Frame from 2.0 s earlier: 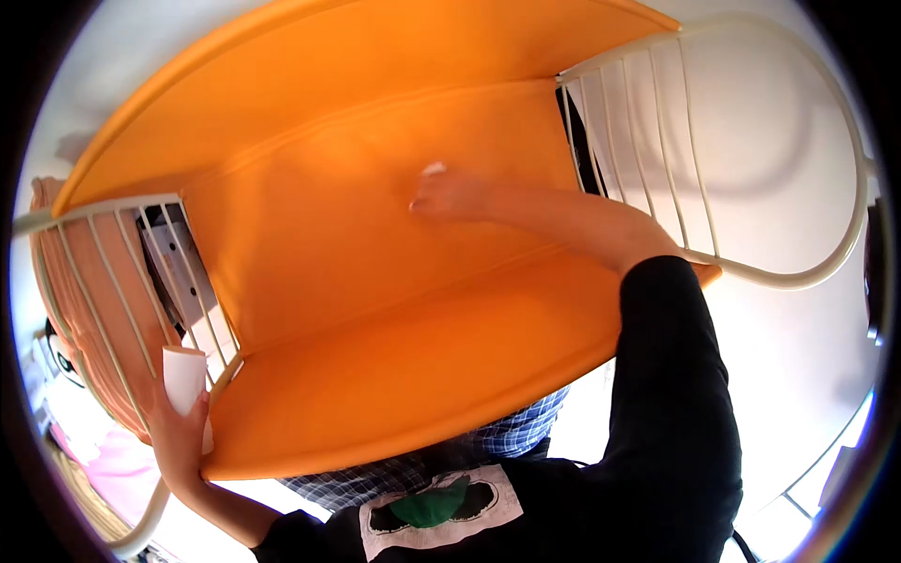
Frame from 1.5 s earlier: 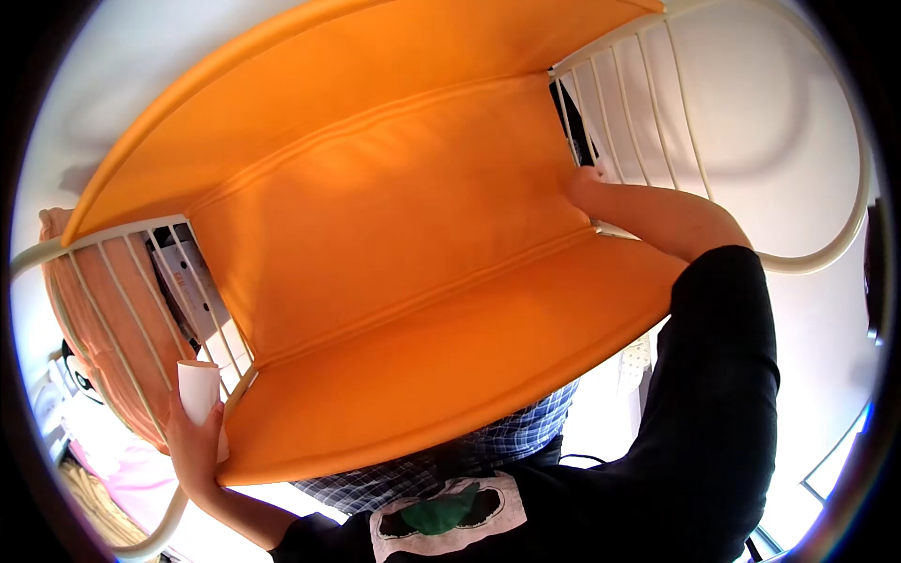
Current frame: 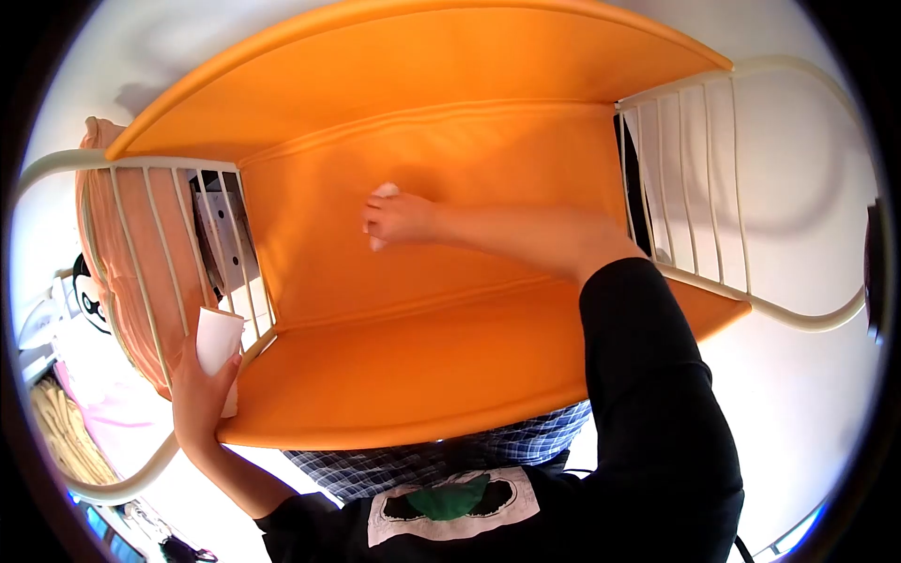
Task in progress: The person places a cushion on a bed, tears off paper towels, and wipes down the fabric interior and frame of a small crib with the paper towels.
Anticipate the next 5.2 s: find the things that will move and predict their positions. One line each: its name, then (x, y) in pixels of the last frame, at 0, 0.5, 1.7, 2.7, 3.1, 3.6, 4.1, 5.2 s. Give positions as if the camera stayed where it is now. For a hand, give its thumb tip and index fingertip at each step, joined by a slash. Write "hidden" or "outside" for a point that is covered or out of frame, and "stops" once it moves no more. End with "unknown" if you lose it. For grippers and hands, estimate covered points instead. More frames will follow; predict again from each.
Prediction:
white paper roll: (218, 352) (220, 350) (223, 351) (222, 349) (217, 350) (218, 349) (206, 339) (202, 336)
crumpled white paper towel: (381, 211) (611, 207) (624, 170) (629, 149) (402, 124) (490, 115) (552, 133) (303, 333)
left hand: (231, 360)/(200, 329) (231, 362)/(202, 328) (234, 363)/(206, 329) (230, 361)/(200, 327) (229, 361)/(198, 331) (228, 363)/(199, 332) (219, 354)/(185, 333) (220, 355)/(189, 348)
right hand: (381, 240)/(378, 229) (606, 208)/(596, 204) (611, 182)/(610, 178) (619, 165)/(609, 158) (411, 154)/(400, 148) (490, 133)/(484, 127) (546, 121)/(548, 122) (305, 338)/(304, 339)

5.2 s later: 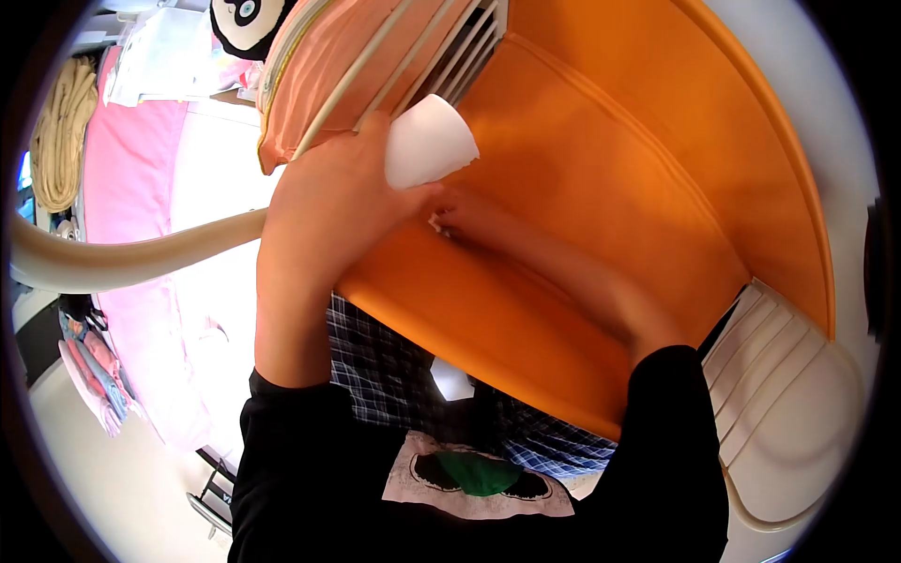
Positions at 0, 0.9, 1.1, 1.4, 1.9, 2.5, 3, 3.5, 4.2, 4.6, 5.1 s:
white paper roll: (420, 148) (398, 162) (387, 162) (382, 162) (416, 170) (476, 105) (304, 304) (274, 250) (301, 244) (329, 244) (327, 258)
crumpled white paper towel: (439, 224) (627, 347) (656, 370) (680, 382) (740, 311) (717, 241) (570, 323) (388, 341) (316, 261) (299, 240) (299, 240)
left hand: (425, 188)/(378, 141) (409, 182)/(382, 125) (399, 177)/(375, 123) (392, 179)/(367, 127) (421, 195)/(399, 135) (491, 171)/(430, 75) (310, 399)/(291, 228) (249, 254)/(290, 226) (286, 242)/(307, 231) (309, 244)/(334, 229) (304, 245)/(340, 229)
right hand: (439, 230)/(435, 229) (623, 351)/(620, 348) (652, 371)/(650, 368) (675, 389)/(676, 388) (734, 303)/(729, 283) (704, 212)/(688, 203) (612, 271)/(615, 191) (420, 337)/(412, 316) (347, 240)/(348, 223) (336, 231)/(343, 228) (329, 233)/(333, 221)

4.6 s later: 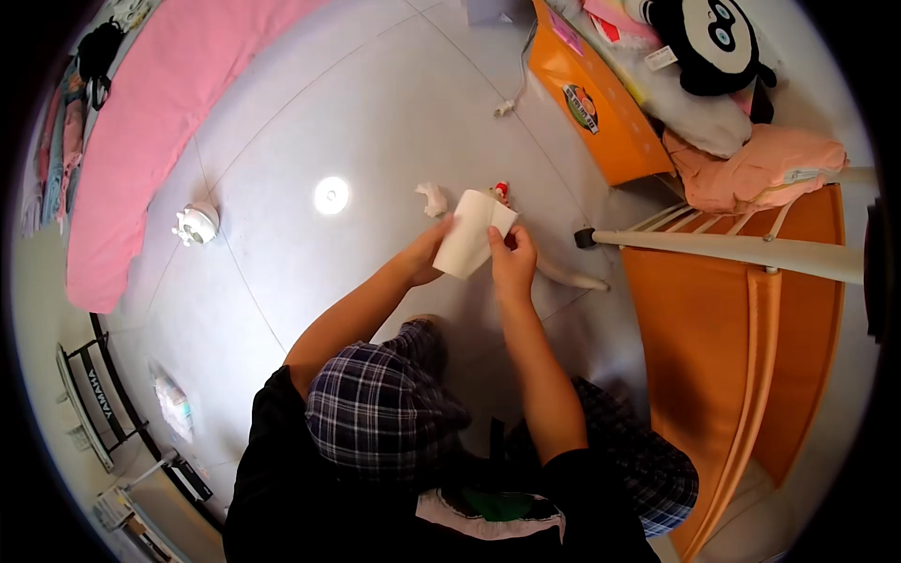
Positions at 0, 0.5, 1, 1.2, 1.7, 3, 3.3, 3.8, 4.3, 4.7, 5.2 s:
white paper roll: (466, 234) (470, 252) (538, 228) (723, 452) (832, 414) (776, 469) (777, 469) (786, 474) (770, 480) (792, 480) (784, 470)
white paper towel sheet: hidden hidden (594, 290) (701, 561) hidden (664, 290) (721, 324) (655, 298) (766, 421) (675, 321) (706, 414)
left hand: (455, 217)/(476, 220) (453, 215)/(493, 229) (530, 240)/(556, 191) outside/(704, 340) unknown
right hand: (491, 228)/(494, 229) (513, 233)/(520, 224) (628, 305)/(647, 294) (697, 559)/outside unknown

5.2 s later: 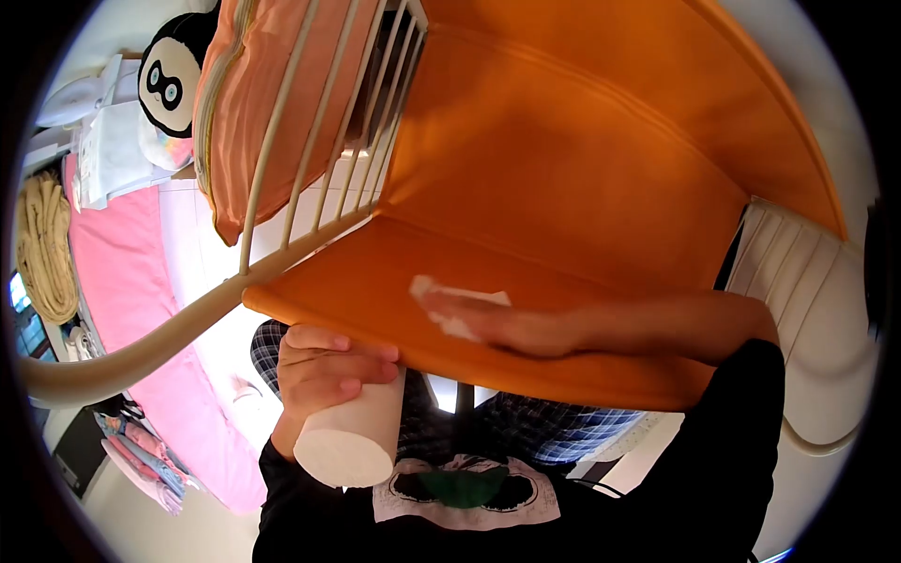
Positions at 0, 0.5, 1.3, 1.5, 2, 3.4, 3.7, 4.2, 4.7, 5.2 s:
white paper roll: (352, 428) (355, 427) (352, 424) (351, 412) (389, 439) (622, 425) (616, 434) (603, 433) (598, 424) (593, 415)
white paper towel sheet: (458, 307) (390, 257) (452, 342) (469, 281) (576, 354) (616, 310) (686, 331) (611, 341) (723, 364) (728, 389)
left hand: (362, 395)/(351, 385) (357, 395)/(354, 385) (386, 369)/(353, 372) (366, 370)/(344, 365) (423, 424)/(394, 386) (607, 469)/(639, 387) (597, 478)/(633, 396) (586, 479)/(620, 403) (578, 468)/(615, 390) (601, 454)/(585, 367)
right hand: (465, 313)/(428, 301) (380, 273)/(354, 256) (493, 351)/(433, 331) (470, 287)/(441, 278) (585, 346)/(560, 345) (610, 325)/(593, 308) (676, 327)/(664, 332) (619, 344)/(603, 341) (715, 363)/(710, 368) (722, 398)/(720, 390)

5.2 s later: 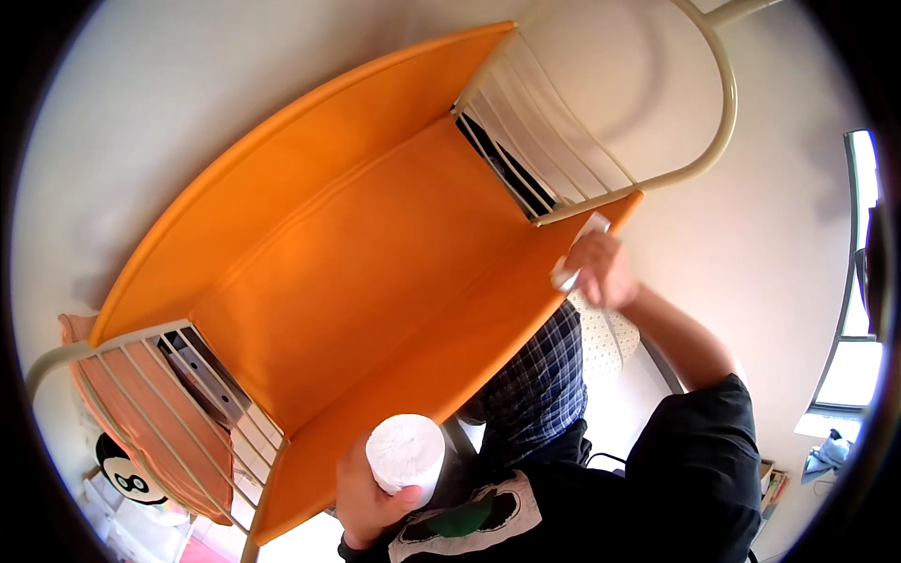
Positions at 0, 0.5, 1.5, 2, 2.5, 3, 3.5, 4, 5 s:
white paper roll: (405, 459) (422, 456) outside outside (465, 447) (453, 447) (458, 450) (464, 450) (463, 458)
white paper towel sheet: (579, 253) (586, 251) (275, 536) (437, 457) (534, 361) (709, 24) (719, 108) (657, 176) (622, 165)
left hand: (417, 484)/(385, 431) (435, 482)/(395, 423) outside outside/(414, 561) (461, 458)/(453, 399) (455, 440)/(443, 397) (464, 447)/(450, 409) (474, 453)/(448, 407) (483, 468)/(451, 425)
right hand: (581, 266)/(575, 262) (579, 265)/(570, 261) (277, 552)/(246, 543) (428, 464)/(405, 460) (562, 352)/(552, 338) (713, 33)/(721, 41) (722, 94)/(718, 101) (666, 165)/(668, 158) (631, 185)/(629, 172)

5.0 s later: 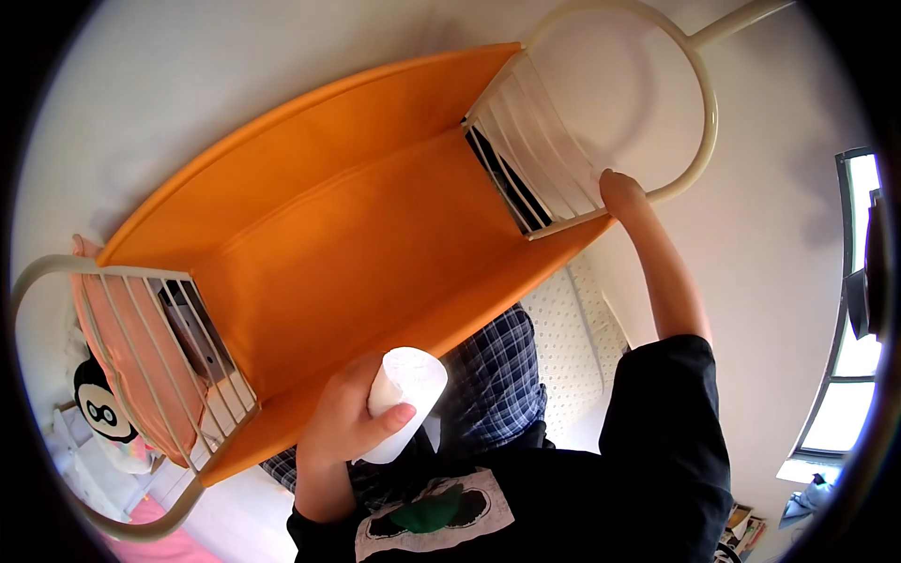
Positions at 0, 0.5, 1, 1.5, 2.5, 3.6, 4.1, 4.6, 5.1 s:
white paper towel sheet: (605, 183) (573, 159) (529, 79) (560, 124) (507, 55) (516, 100) (570, 181) (550, 138) (506, 91)
right hand: (612, 202)/(612, 190) (572, 154)/(580, 159) (523, 65)/(530, 71) (559, 128)/(563, 131) (514, 63)/(516, 55) (520, 90)/(525, 97) (560, 181)/(568, 181) (557, 155)/(555, 150) (503, 97)/(508, 96)

